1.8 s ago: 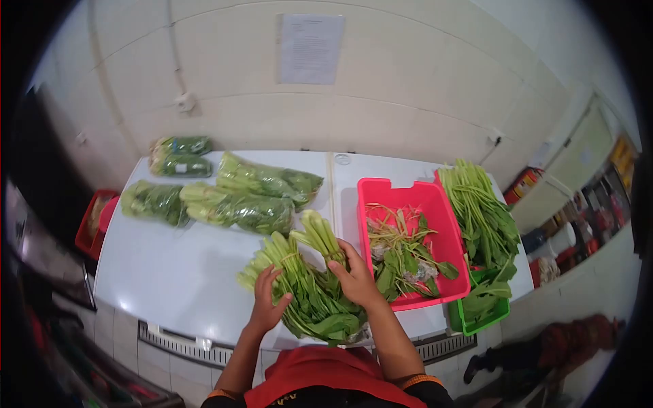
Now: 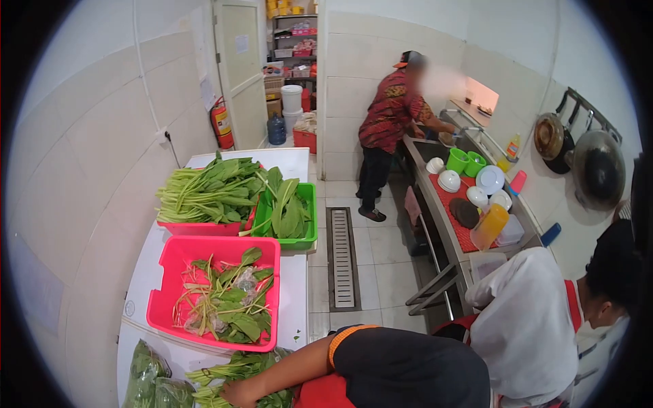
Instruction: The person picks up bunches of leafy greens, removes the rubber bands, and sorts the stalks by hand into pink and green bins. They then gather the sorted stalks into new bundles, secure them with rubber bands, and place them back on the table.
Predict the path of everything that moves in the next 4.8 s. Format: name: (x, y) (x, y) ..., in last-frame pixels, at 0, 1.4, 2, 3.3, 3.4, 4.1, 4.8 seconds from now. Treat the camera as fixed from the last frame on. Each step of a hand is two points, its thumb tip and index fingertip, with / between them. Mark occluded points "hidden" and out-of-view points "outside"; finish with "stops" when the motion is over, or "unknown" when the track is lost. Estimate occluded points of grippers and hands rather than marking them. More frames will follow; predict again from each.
bunch of leafy greens: (240, 371) (171, 304) (187, 279) (198, 280) (197, 276) (199, 291) (212, 253)
thin tan band: hidden (158, 246) (177, 265) (186, 223) hidden hidden hidden
branching leafy stalk: hidden hidden hidden hidden hidden (188, 200) (206, 223)
left hand: (217, 407)/(205, 407) outside (179, 264)/(164, 258) (174, 273)/(167, 270) (171, 272)/(165, 267) (159, 291)/(162, 295) (201, 234)/(198, 239)
right hand: outside/(240, 400) (161, 276)/(150, 269) (179, 262)/(168, 269) (185, 202)/(180, 203) (188, 222)/(180, 224) (180, 190)/(168, 189) (183, 221)/(178, 224)

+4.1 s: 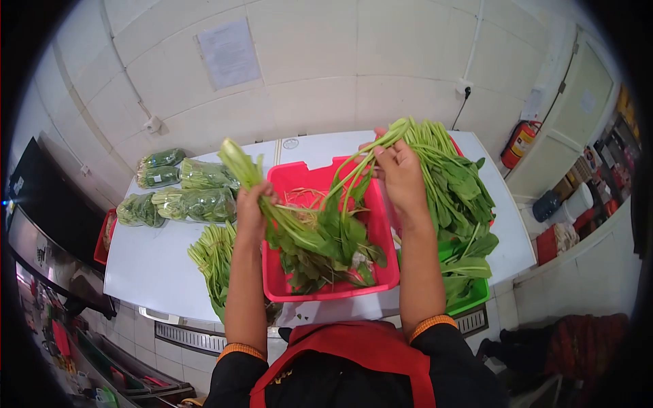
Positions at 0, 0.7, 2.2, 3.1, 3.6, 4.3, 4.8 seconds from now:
bunch of leafy greens: (286, 219) (320, 224) (291, 219) (291, 211) (290, 219) (290, 211) (282, 216)
branching leafy stalk: (357, 168) (348, 203) (453, 263) (448, 269) (444, 275) (444, 275) hidden
slender leafy stalk: hidden hidden hidden (310, 169) (479, 191) hidden hidden
long leafy stalk: hidden hidden hidden hidden hidden (314, 203) (409, 151)
left hand: (266, 179)/(267, 182) (338, 201)/(335, 199) (297, 196)/(294, 183) (305, 175)/(297, 164) (273, 167)/(276, 170) (272, 171)/(286, 176) (276, 182)/(274, 172)
right hand: (377, 147)/(376, 132) (343, 172)/(342, 168) (483, 236)/(480, 245) (303, 164)/(301, 141) (535, 123)/(520, 112) (304, 206)/(307, 193) (404, 118)/(399, 119)

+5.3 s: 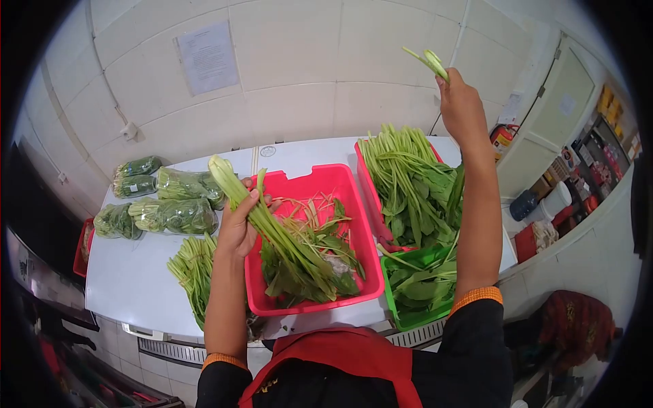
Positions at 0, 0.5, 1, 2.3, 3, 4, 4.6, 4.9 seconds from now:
bunch of leafy greens: (271, 231) (260, 232) (266, 233) (283, 234) (257, 231) (267, 230) stops
long leafy stalk: (454, 128) (388, 177) hidden hidden hidden hidden hidden hidden
left hand: (255, 193)/(252, 181) (251, 202)/(242, 187) (246, 196)/(248, 182) (287, 209)/(288, 195) (240, 190)/(241, 177) (227, 181)/(242, 164) (248, 190)/(240, 166) (252, 194)/(244, 170)
right hand: (441, 78)/(445, 83) (364, 171)/(382, 158) (321, 194)/(315, 192) (295, 218)/(293, 208) (435, 150)/(427, 137) (264, 213)/(259, 195) (324, 170)/(312, 169) (372, 150)/(358, 148)

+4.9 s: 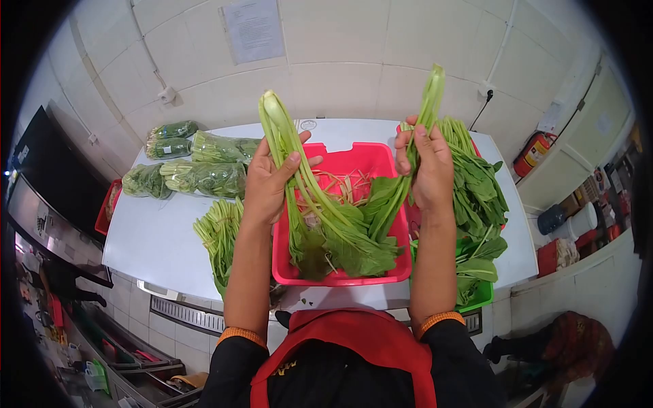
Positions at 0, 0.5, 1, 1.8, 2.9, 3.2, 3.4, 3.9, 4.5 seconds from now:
bunch of leafy greens: (311, 194) (345, 198) (468, 134) (437, 160) hidden hidden hidden hidden hidden
bunch of thick-stemmed leafy greens: hidden hidden hidden (215, 255) (258, 218) (255, 222) (249, 218) (249, 219) (272, 222)
thin tan band: hidden hidden hidden hidden (264, 201) (264, 202) (258, 199) (259, 183) (279, 199)
left hand: (297, 152)/(291, 130) (321, 169)/(337, 139) (308, 246)/(310, 232) (233, 268)/(212, 255) (271, 222)/(256, 195) (264, 234)/(269, 208) (262, 229)/(268, 209) (238, 207)/(228, 179) (118, 317)/(191, 295)
right hand: (422, 124)/(408, 121) (331, 182)/(328, 164) (464, 60)/(476, 69) (422, 137)/(441, 123) (269, 208)/(278, 202) (269, 208)/(276, 207) (263, 201)/(268, 201) (275, 182)/(278, 174) (294, 203)/(295, 191)

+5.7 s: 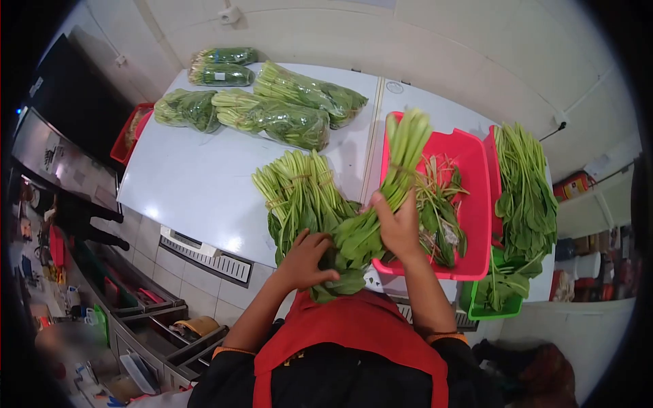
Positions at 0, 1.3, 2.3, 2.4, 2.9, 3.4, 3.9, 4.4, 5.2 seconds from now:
bunch of thick-stemmed leafy greens: (383, 209) (501, 233) (500, 216) (522, 218) (533, 216) (502, 223) (491, 232) (481, 231) (473, 229)
thin tan band: (402, 169) hidden (518, 193) (539, 201) (552, 190) (534, 193) (519, 208) (511, 205) (488, 203)
left hand: (341, 277)/(332, 245) (312, 286)/(319, 262) (502, 230)/(512, 184) (525, 234)/(537, 187) (543, 224)/(551, 191) (523, 230)/(533, 195) (509, 233)/(513, 208) (507, 236)/(506, 207) (490, 214)/(490, 205)
right hand: (375, 197)/(387, 175) (622, 224)/(618, 164) (548, 208)/(547, 195) (560, 218)/(559, 205) (573, 215)/(575, 211) (541, 208)/(544, 202) (538, 214)/(545, 211) (524, 222)/(526, 214) (507, 246)/(509, 234)

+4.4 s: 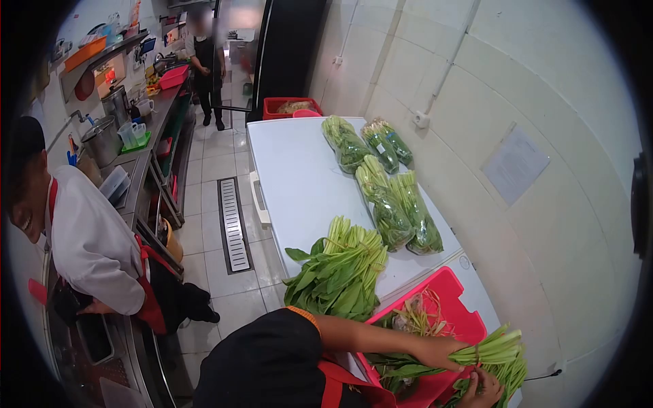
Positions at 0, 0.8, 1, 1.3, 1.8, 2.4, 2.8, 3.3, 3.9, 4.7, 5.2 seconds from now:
bunch of thick-stemmed leafy greens: (444, 359) (443, 347) (444, 352) (447, 366) (430, 327) (443, 309) (459, 329) (455, 329) (448, 349) (429, 333) (434, 333)
thin tan band: (477, 355) (465, 336) (463, 346) (466, 363) hidden hidden hidden hidden hidden hidden hidden
broad-leafed green stalk: hidden hidden hidden hidden hidden hidden (436, 331) (428, 339) (467, 402) outside outside
left hand: (460, 371)/(473, 356) (460, 351)/(463, 348) (456, 361)/(462, 358) (450, 378)/(460, 369) (439, 318)/(439, 329) (453, 295)/(457, 290) (472, 322)/(472, 315) (460, 335)/(466, 323) (454, 337)/(465, 322) (440, 310)/(447, 296) (440, 295)/(455, 295)
right hand: (478, 374)/(483, 371) (457, 370)/(465, 358) (455, 381)/(462, 368) (485, 391)/(490, 383) (509, 381)/(518, 376) outside (467, 398)/(473, 392) (448, 357)/(451, 352) outside outside outside

